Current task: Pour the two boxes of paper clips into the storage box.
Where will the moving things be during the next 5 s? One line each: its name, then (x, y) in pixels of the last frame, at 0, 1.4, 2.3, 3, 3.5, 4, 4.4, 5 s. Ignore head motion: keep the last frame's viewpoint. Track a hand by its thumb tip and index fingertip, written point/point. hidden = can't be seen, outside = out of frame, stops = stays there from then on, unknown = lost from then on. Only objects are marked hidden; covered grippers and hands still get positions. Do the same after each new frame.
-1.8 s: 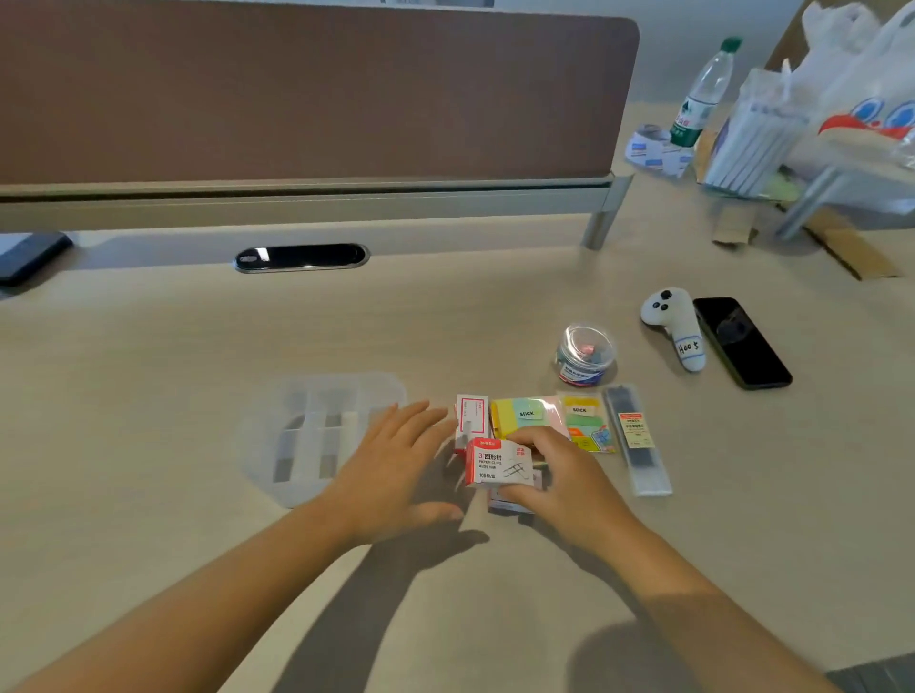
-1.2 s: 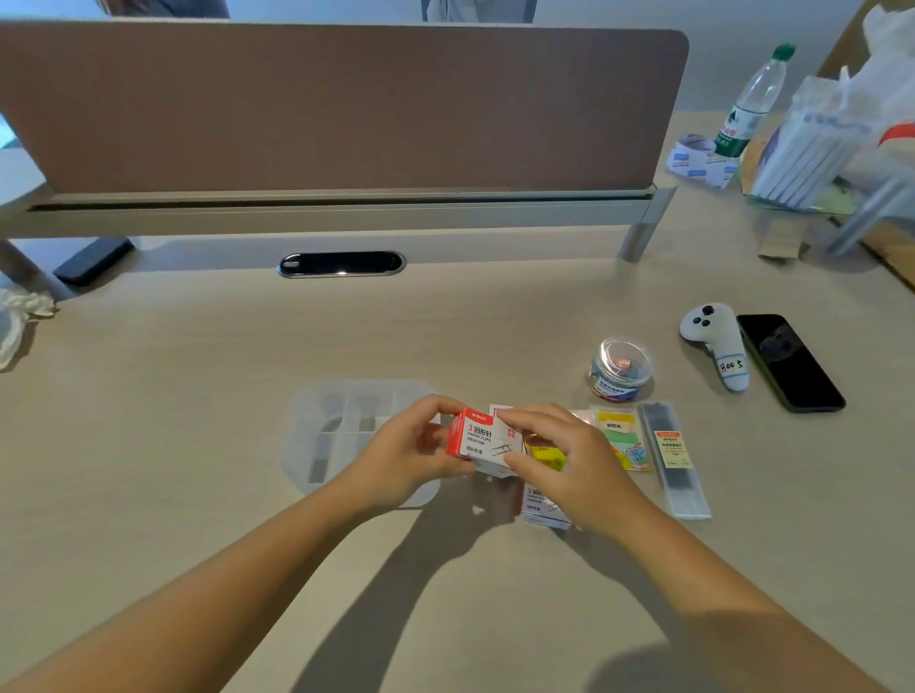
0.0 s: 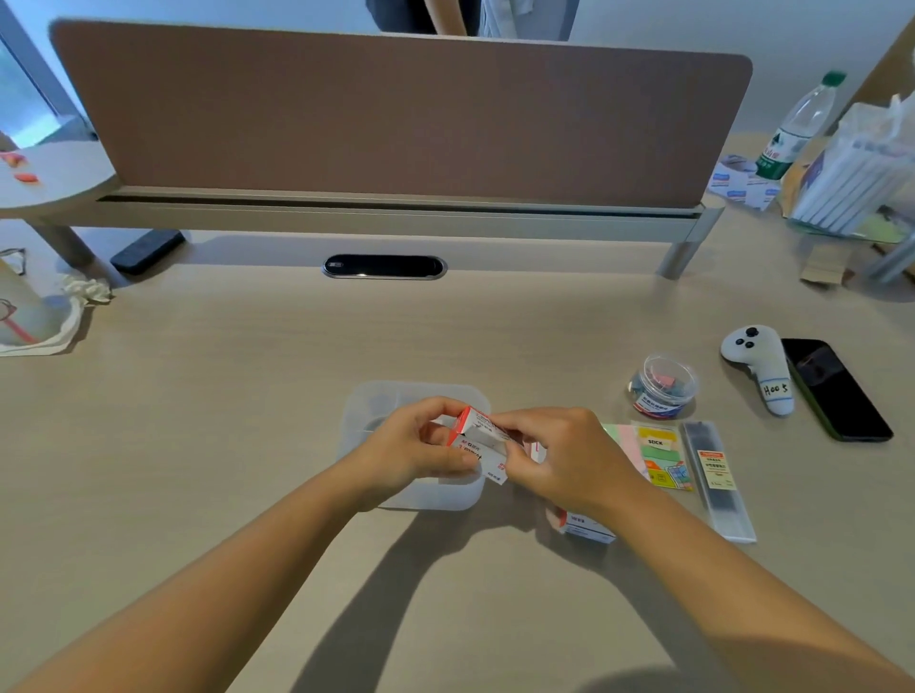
red and white paper clip box: (482, 443) (418, 405) (380, 413) (363, 436) (357, 431) (373, 432) (363, 439) (363, 436)
left hand: (477, 463)/(487, 424) (413, 432)/(419, 393) (378, 390)/(368, 348) (359, 421)/(366, 397) (355, 413)/(359, 401) (377, 418)/(382, 400) (363, 431)/(364, 414) (358, 432)/(349, 419)
right hand: (497, 445)/(473, 427) (447, 353)/(448, 348) (391, 391)/(396, 385) (371, 419)/(375, 403) (369, 417)/(367, 414) (384, 418)/(383, 413) (371, 429)/(371, 418) (376, 428)/(367, 409)

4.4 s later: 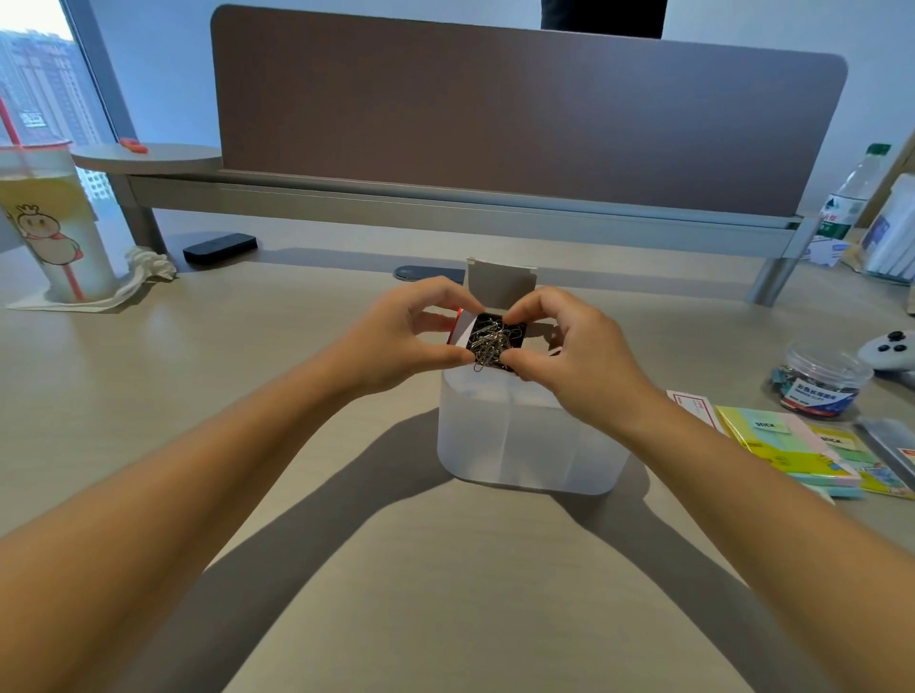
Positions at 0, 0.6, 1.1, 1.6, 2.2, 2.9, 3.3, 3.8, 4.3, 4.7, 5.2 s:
red and white paper clip box: (490, 339) (486, 342) (481, 343) (479, 345) (477, 347) (474, 345) (476, 340) (467, 336) (293, 475) (305, 399) (305, 400)
left hand: (477, 352)/(489, 314) (467, 359)/(468, 321) (464, 363)/(464, 325) (458, 364)/(460, 327) (454, 360)/(458, 329) (452, 359)/(454, 331) (456, 352)/(457, 324) (465, 353)/(453, 298) (298, 488)/(273, 436) (301, 410)/(279, 369) (401, 471)/(403, 416)
right hand: (493, 340)/(500, 316) (495, 347)/(486, 319) (491, 355)/(481, 318) (481, 374)/(473, 322) (501, 377)/(475, 328) (507, 374)/(471, 332) (500, 364)/(472, 315) (493, 337)/(500, 270) (440, 589)/(421, 510) (444, 602)/(417, 503) (519, 581)/(495, 526)

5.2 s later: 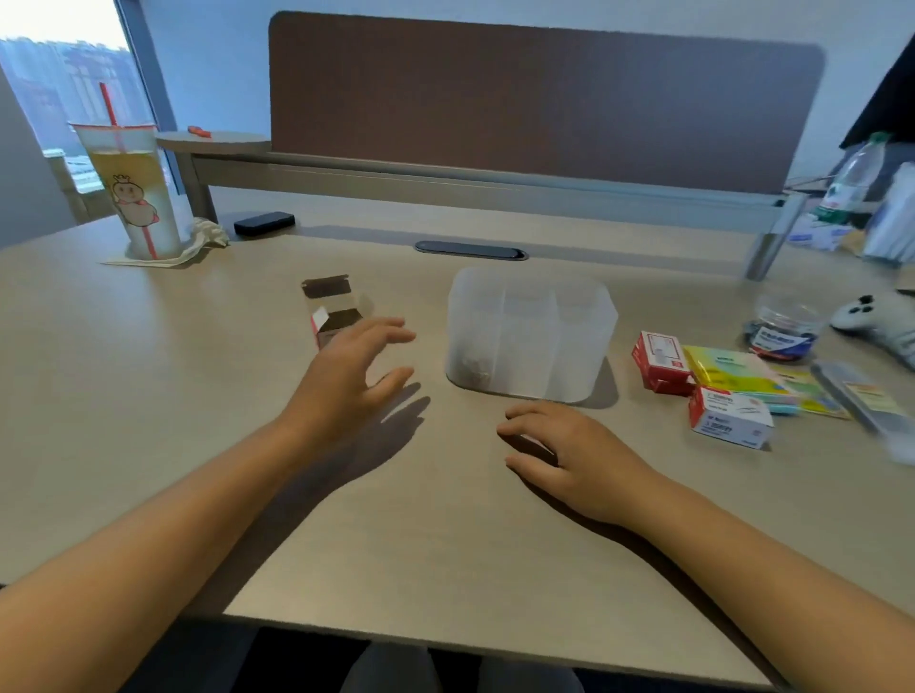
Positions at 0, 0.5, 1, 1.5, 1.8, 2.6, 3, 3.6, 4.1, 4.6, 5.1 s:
red and white paper clip box: (731, 417) (723, 416) (676, 428) (586, 422) (577, 426) (557, 418) (548, 396) (501, 320) (463, 254) (464, 259) (486, 264)
left hand: (410, 365)/(413, 327) (634, 487)/(607, 415) (607, 465)/(596, 397) (577, 429)/(580, 390) (567, 429)/(580, 392) (547, 423)/(556, 386) (530, 404)/(543, 368) (480, 326)/(487, 265) (448, 263)/(455, 222) (454, 272)/(469, 228) (477, 277)/(483, 230)
right hand: (497, 442)/(483, 412) (717, 427)/(732, 379) (676, 435)/(690, 400) (607, 410)/(597, 399) (585, 421)/(577, 391) (571, 415)/(550, 393) (555, 377)/(544, 374) (535, 234)/(550, 243) (480, 210)/(480, 225) (498, 238)/(481, 233) (501, 250)/(504, 233)

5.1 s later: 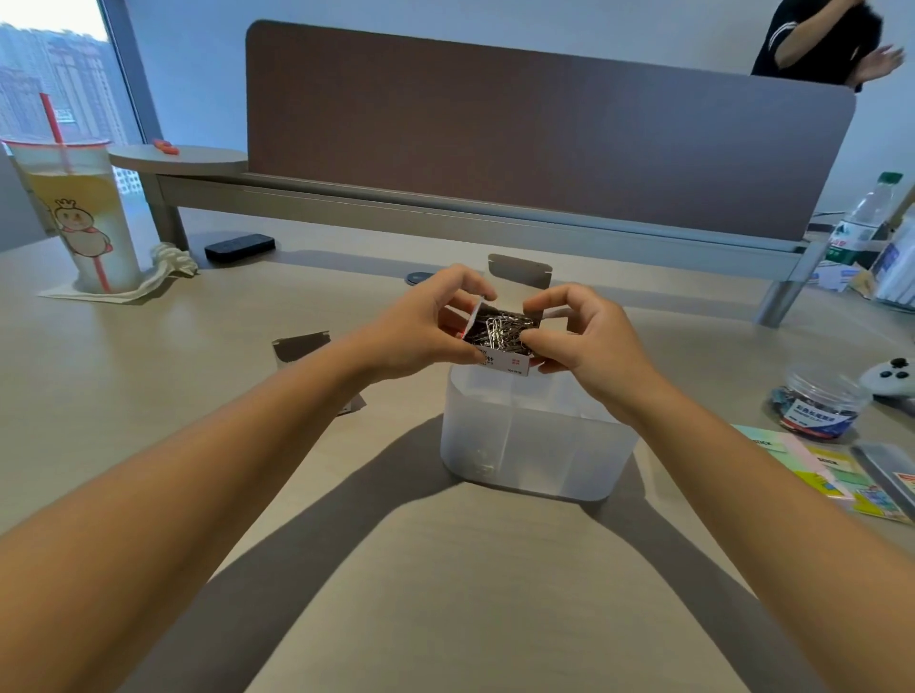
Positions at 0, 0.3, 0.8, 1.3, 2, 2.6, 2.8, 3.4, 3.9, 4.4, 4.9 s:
red and white paper clip box: (500, 337) (496, 346) (495, 350) (493, 345) (492, 348) (490, 348) stops
left hand: (488, 349)/(498, 298) (482, 361)/(471, 311) (476, 365)/(472, 321) (474, 363)/(472, 320) (473, 363)/(472, 330) (470, 366)/(470, 326) (470, 363)/(470, 322) (470, 362)/(467, 328) (468, 359)/(464, 325) (464, 361)/(459, 332) (462, 353)/(462, 330)
right hand: (518, 319)/(522, 299) (514, 331)/(516, 306) (506, 339)/(512, 310) (495, 346)/(511, 309) (496, 353)/(507, 314) (489, 363)/(502, 326) (489, 368)/(500, 327) (488, 379)/(493, 328) (495, 375)/(488, 318) stops

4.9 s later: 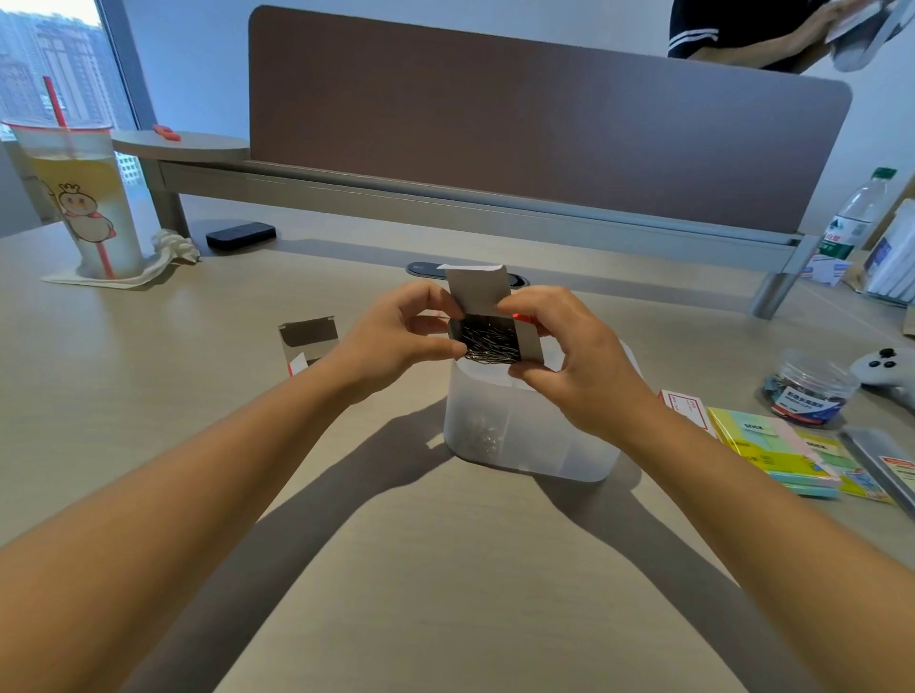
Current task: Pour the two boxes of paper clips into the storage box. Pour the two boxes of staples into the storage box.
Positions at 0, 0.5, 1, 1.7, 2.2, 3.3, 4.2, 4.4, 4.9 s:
red and white paper clip box: (488, 334) (487, 332) (492, 330) (490, 326) (490, 320) (326, 445) (329, 404) stops
red and white staple box sleeve: (686, 409) (686, 409) (686, 409) (686, 409) (686, 409) (686, 409) (686, 409) (686, 409) (672, 420)
left hand: (466, 337)/(467, 314) (463, 326)/(468, 308) (465, 332)/(471, 310) (461, 335)/(468, 310) (465, 332)/(463, 302) (326, 458)/(307, 402) (580, 557)/(570, 501) (609, 549)/(588, 492) (605, 549)/(586, 484)
right hand: (503, 361)/(490, 303) (503, 360)/(492, 307) (510, 361)/(500, 304) (506, 359)/(495, 302) (499, 345)/(492, 284) (436, 541)/(423, 477) (613, 557)/(593, 505) (685, 502)/(676, 456) (665, 453)/(684, 430)

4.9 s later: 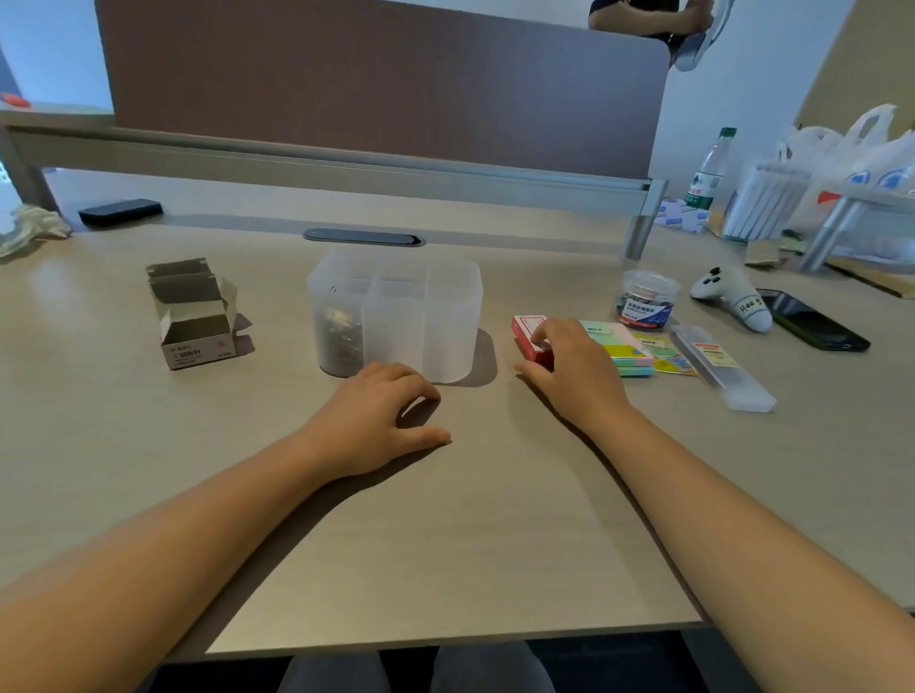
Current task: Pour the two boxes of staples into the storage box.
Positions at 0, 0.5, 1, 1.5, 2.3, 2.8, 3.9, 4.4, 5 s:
red and white staple box sleeve: (533, 334) (498, 382) (394, 361) (380, 376) (408, 407) (416, 404) (429, 415) stops
inner tray of staples: hidden hidden hidden hidden (346, 405) (347, 403) (349, 334) (380, 258) (381, 266)
left hand: (455, 427)/(447, 384) (453, 419)/(439, 342) (385, 380)/(378, 341) (372, 397)/(369, 346) (361, 421)/(376, 368) (351, 420)/(364, 371) (346, 346)/(352, 295) (368, 253)/(367, 231) (372, 252)/(374, 226)
right hand: (517, 354)/(534, 334) (501, 398)/(519, 343) (407, 367)/(439, 344) (396, 381)/(403, 365) (386, 426)/(386, 370) (392, 423)/(389, 369) (375, 313)/(375, 310) (401, 252)/(406, 245) (405, 270)/(400, 259)

